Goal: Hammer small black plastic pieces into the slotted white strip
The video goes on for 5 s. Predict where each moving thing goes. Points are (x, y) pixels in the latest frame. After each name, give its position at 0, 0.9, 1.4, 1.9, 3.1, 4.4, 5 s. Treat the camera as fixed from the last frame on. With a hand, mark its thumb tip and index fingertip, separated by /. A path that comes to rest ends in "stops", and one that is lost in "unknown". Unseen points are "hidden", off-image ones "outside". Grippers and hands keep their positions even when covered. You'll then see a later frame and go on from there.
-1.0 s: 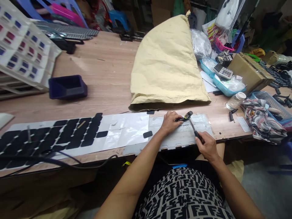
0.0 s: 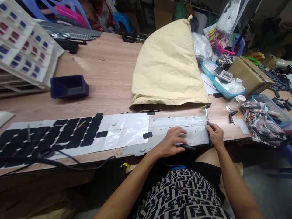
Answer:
small hammer: (208, 121) (207, 121) (207, 121) (207, 120) (193, 131) (205, 120) (204, 120)
small black plastic piece: hidden hidden (190, 104) (185, 123) (182, 121) hidden hidden
left hand: (183, 148)/(187, 145) (187, 102)/(189, 100) (188, 106)/(190, 104) (183, 125)/(184, 123) (183, 123)/(184, 122) (180, 105)/(183, 104) (184, 102)/(183, 100)
right hand: (207, 126)/(207, 124) (207, 126)/(206, 124) (207, 126)/(206, 124) (207, 126)/(206, 124) (197, 140)/(195, 137) (206, 127)/(204, 125) (206, 127)/(204, 126)

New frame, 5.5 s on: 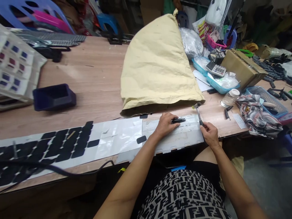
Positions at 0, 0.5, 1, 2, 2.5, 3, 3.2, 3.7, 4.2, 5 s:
small hammer: (200, 119) (190, 128) (186, 129) (200, 122) (200, 121) (200, 121) (200, 121) (195, 127) (190, 127) (200, 118)
small black plastic piece: hidden hidden hidden hidden hidden hidden (173, 118) (179, 121) (179, 120) (185, 155)
left hand: (179, 123)/(180, 119) (178, 122)/(179, 120) (178, 123)/(178, 120) (178, 143)/(178, 141) unknown
right hand: (201, 126)/(200, 125) (194, 137)/(192, 135) (191, 138)/(189, 135) (201, 129)/(200, 128) (201, 130)/(200, 128) (201, 130)/(200, 128) (201, 130)/(200, 128) (198, 137)/(196, 134) (194, 138)/(192, 135) (201, 126)/(200, 124)

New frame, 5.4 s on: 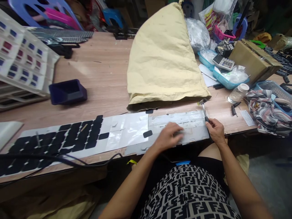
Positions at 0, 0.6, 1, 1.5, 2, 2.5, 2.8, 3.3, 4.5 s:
small hammer: (205, 114) (205, 116) (206, 115) (197, 123) (193, 126) (207, 117) (206, 117) (206, 116) (205, 120)
small black plastic piece: hidden hidden (180, 114) (183, 116) (182, 117) (187, 129) hidden hidden hidden
left hand: (180, 134)/(182, 131) (148, 104)/(144, 102) (178, 116)/(178, 114) (184, 118)/(184, 115) (184, 118)/(184, 115) (186, 132)/(187, 129) (184, 156)/(189, 153) (155, 102)/(154, 101) (185, 118)/(185, 115)
right hand: (207, 122)/(205, 121) (207, 122)/(205, 121) (207, 122)/(205, 121) (202, 133)/(200, 130) (199, 134)/(196, 132) (208, 125)/(206, 123) (207, 124)/(206, 123) (208, 124)/(206, 124) (207, 128)/(205, 126)

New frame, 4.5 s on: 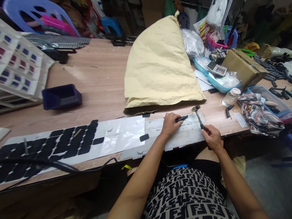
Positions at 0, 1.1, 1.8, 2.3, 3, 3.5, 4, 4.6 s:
small hammer: (201, 122) (195, 123) (203, 117) (203, 118) (203, 118) (198, 121) (193, 125) (205, 118)
small black plastic piece: hidden hidden hidden hidden (185, 115) (183, 118) (181, 118) (184, 128)
left hand: (181, 121)/(181, 118) (181, 122)/(180, 113) (181, 160)/(186, 152) (188, 101)/(185, 103) (183, 117)/(182, 116) (182, 121)/(182, 119) (182, 121)/(182, 119) (182, 132)/(183, 128)
right hand: (202, 129)/(201, 128) (199, 131)/(197, 129) (204, 124)/(203, 123) (204, 124)/(202, 123) (204, 124)/(203, 123) (202, 130)/(200, 128) (196, 134)/(195, 133) (205, 124)/(204, 123)

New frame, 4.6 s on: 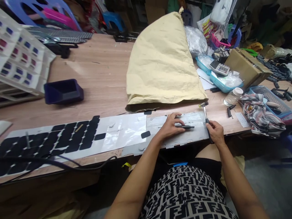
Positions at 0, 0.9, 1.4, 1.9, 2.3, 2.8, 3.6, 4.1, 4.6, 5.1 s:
small hammer: (206, 117) (205, 116) (205, 117) (205, 117) (205, 118) (194, 125) (206, 117) stops
small black plastic piece: hidden hidden hidden hidden (183, 117) (182, 117) (185, 127) hidden hidden hidden
left hand: (183, 130)/(184, 127) (177, 96)/(179, 88) (183, 93)/(180, 95) (183, 103)/(180, 101) (183, 120)/(184, 116) (184, 119)/(184, 116) (184, 130)/(185, 127) (181, 156)/(183, 151) (188, 98)/(190, 94) (193, 101)/(191, 101)
right hand: (207, 124)/(205, 122) (206, 124)/(205, 123) (206, 125)/(204, 123) (206, 124)/(205, 123) (206, 125)/(204, 124) (198, 133)/(196, 132) (206, 123)/(206, 121) stops

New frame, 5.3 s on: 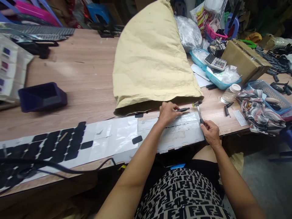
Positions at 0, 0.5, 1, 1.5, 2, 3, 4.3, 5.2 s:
small hammer: (200, 116) (195, 121) (187, 125) (203, 118) (201, 116) (201, 117) (187, 126) (202, 116)
small black plastic piece: (183, 109) (179, 117) (177, 117) (181, 124) hidden hidden hidden hidden
left hand: (181, 113)/(180, 111) (178, 120)/(177, 118) (178, 120)/(177, 118) (180, 128)/(179, 125) (179, 139)/(180, 135) (180, 99)/(177, 98) (177, 120)/(177, 117) (169, 119)/(169, 121)
right hand: (202, 124)/(201, 123) (198, 131)/(196, 128) (191, 136)/(189, 134) (202, 123)/(202, 122) (202, 123)/(201, 122) (202, 124)/(201, 124) (191, 134)/(189, 133) (202, 123)/(201, 122)

